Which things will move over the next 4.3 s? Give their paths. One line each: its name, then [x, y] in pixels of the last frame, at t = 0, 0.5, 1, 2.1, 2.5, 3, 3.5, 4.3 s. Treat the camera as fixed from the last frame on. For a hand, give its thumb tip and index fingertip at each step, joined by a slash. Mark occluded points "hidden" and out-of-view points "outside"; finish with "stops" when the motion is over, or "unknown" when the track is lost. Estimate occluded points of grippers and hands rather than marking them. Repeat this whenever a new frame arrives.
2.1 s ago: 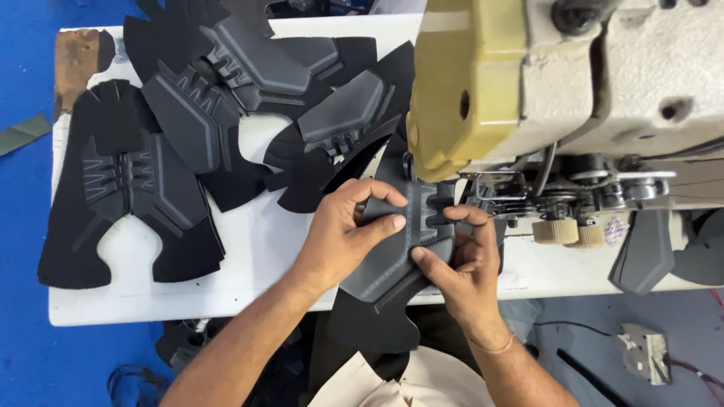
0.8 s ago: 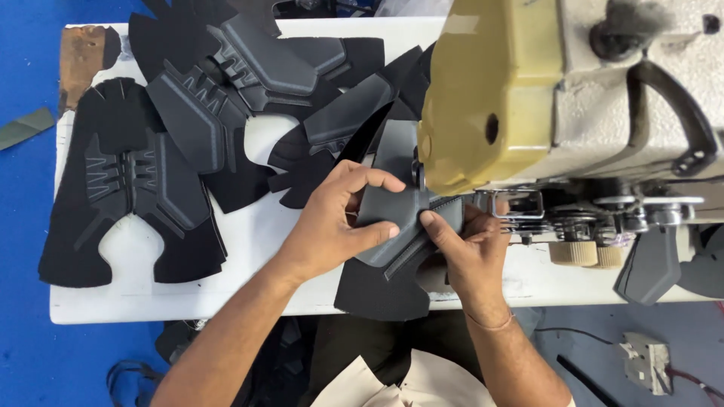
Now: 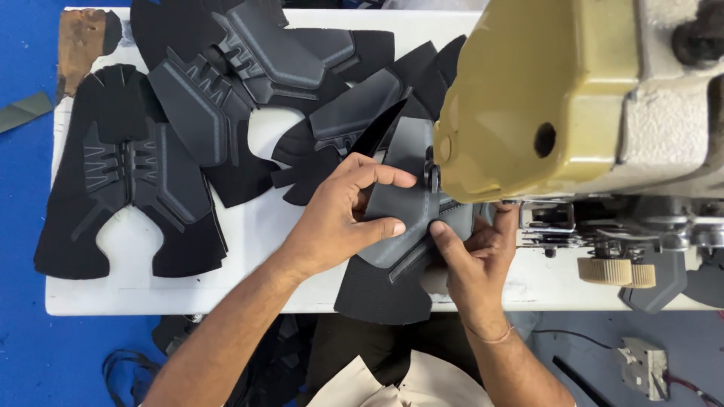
black shoe upper with grey panels: [407, 203] [409, 187] [404, 188] [400, 162] [361, 143] [346, 158] [366, 202] [366, 202]
black shoe upper with grey panels: [345, 122] [345, 122] [345, 122] [345, 122] [345, 122] [345, 122] [345, 122] [355, 351]
scissors with pale green handles: hidden hidden hidden hidden [477, 267] [477, 267] [477, 267] [405, 332]
left hand: [403, 228]/[411, 184] [406, 208]/[411, 161] [412, 218]/[389, 175] [410, 209]/[410, 131] [410, 203]/[384, 139] [410, 211]/[369, 162] [418, 275]/[376, 230] [365, 296]/[315, 244]
right hand: [436, 224]/[480, 181] [438, 223]/[482, 185] [454, 255]/[488, 219] [460, 248]/[475, 219] [481, 222]/[503, 202] [492, 196]/[509, 180] [508, 212]/[515, 200] [440, 329]/[446, 286]

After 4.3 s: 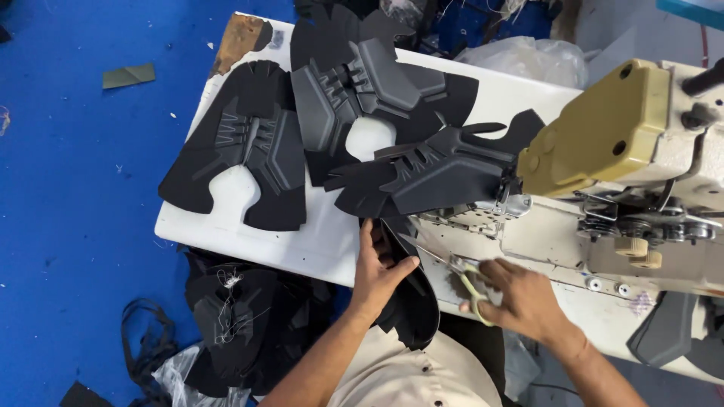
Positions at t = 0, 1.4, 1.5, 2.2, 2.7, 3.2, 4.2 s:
black shoe upper with grey panels: [409, 292] [141, 59] outside [394, 74] stops
scissors with pale green handles: [462, 274] [510, 276] [502, 281] [505, 258] [496, 251] stops
black shoe upper with grey ribbed panels: [247, 145] [247, 145] [247, 145] [260, 135] [251, 125] [256, 131] [244, 285]
grey angular overlay panel: [665, 329] [665, 329] [665, 329] [665, 329] [665, 329] [682, 340] [702, 348]
left hand: [415, 260]/[376, 214] [219, 134]/[192, 104] [328, 80]/[333, 62] [240, 133]/[204, 104] [234, 117]/[239, 128] [235, 144]/[191, 109] [202, 307]/[209, 273]
right hand: [472, 305]/[482, 272] [524, 307]/[532, 290] [520, 308]/[528, 291] [527, 283]/[531, 266] [695, 348]/[723, 352] [699, 351]/[708, 358] [698, 386]/[702, 387]

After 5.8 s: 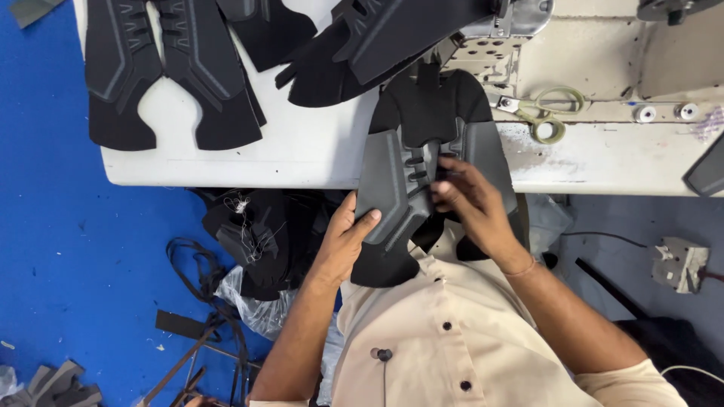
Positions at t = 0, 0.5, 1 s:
right hand: [446, 184]/[443, 163] [409, 208]/[423, 150] [411, 206]/[421, 153]

